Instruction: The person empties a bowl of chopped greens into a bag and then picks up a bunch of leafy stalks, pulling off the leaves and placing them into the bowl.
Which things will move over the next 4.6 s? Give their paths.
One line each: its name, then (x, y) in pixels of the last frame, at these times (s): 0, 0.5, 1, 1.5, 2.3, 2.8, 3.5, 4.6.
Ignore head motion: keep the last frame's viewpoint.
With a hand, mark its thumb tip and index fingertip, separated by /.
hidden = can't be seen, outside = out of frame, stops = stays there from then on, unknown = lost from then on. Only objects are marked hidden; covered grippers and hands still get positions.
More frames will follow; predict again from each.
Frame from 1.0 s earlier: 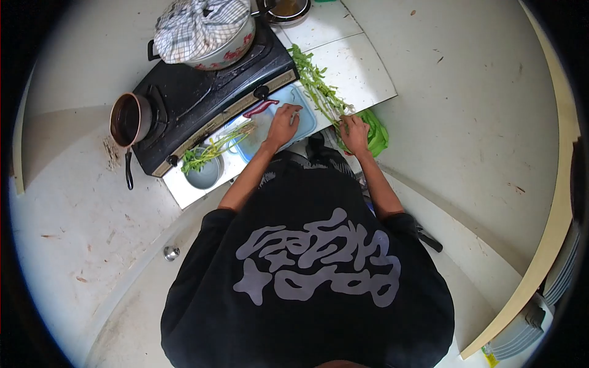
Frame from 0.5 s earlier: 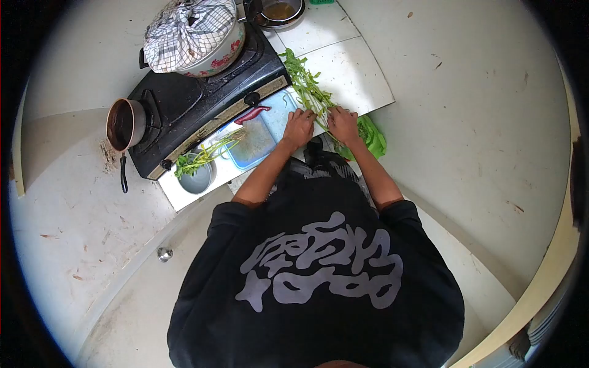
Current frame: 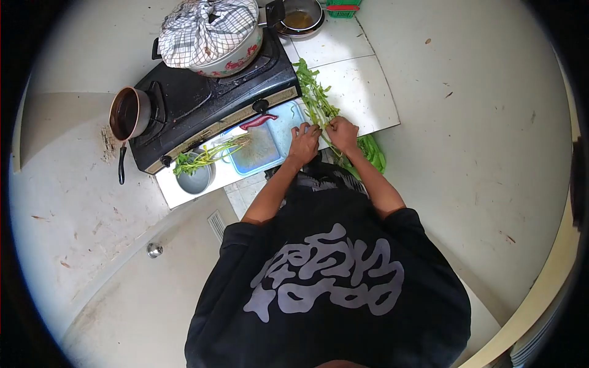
long leafy green stalk: (320, 109) (328, 99) (326, 100) (330, 92) (321, 84) (308, 84) (299, 88) (289, 91)
left hand: (315, 143)/(320, 132) (317, 134)/(321, 126) (320, 98)/(326, 98) (318, 77)/(327, 77) (314, 71)/(323, 73) (300, 74)/(310, 77) (289, 75)/(299, 78) (277, 79)/(285, 82)
right hand: (329, 127)/(333, 124) (344, 113)/(341, 112) (344, 118)/(341, 116) (354, 129)/(354, 128) (346, 132)/(354, 122) (330, 118)/(335, 108) (331, 122)/(336, 112) (336, 130)/(341, 120)

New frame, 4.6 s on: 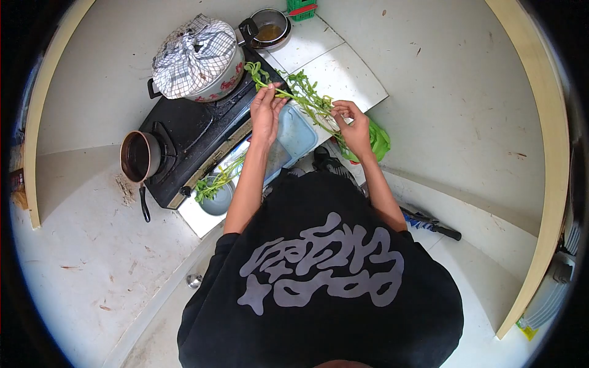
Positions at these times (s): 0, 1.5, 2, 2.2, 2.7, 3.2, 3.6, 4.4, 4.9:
long leafy green stalk: (283, 93) (274, 95) (276, 95) (277, 95) (277, 97) (274, 99) (273, 98) (221, 141) (211, 177)
left hand: (270, 86)/(278, 86) (259, 90)/(266, 86) (261, 89)/(269, 84) (265, 90)/(273, 85) (268, 91)/(277, 87) (264, 94)/(272, 90) (265, 94)/(274, 90) (210, 137)/(217, 132) (204, 179)/(208, 173)
right hand: (334, 114)/(335, 104) (326, 113)/(327, 101) (322, 114)/(321, 105) (321, 110)/(322, 101) (317, 118)/(316, 104) (318, 117)/(318, 105) (312, 122)/(310, 108) (284, 133)/(280, 124) (243, 166)/(239, 157)

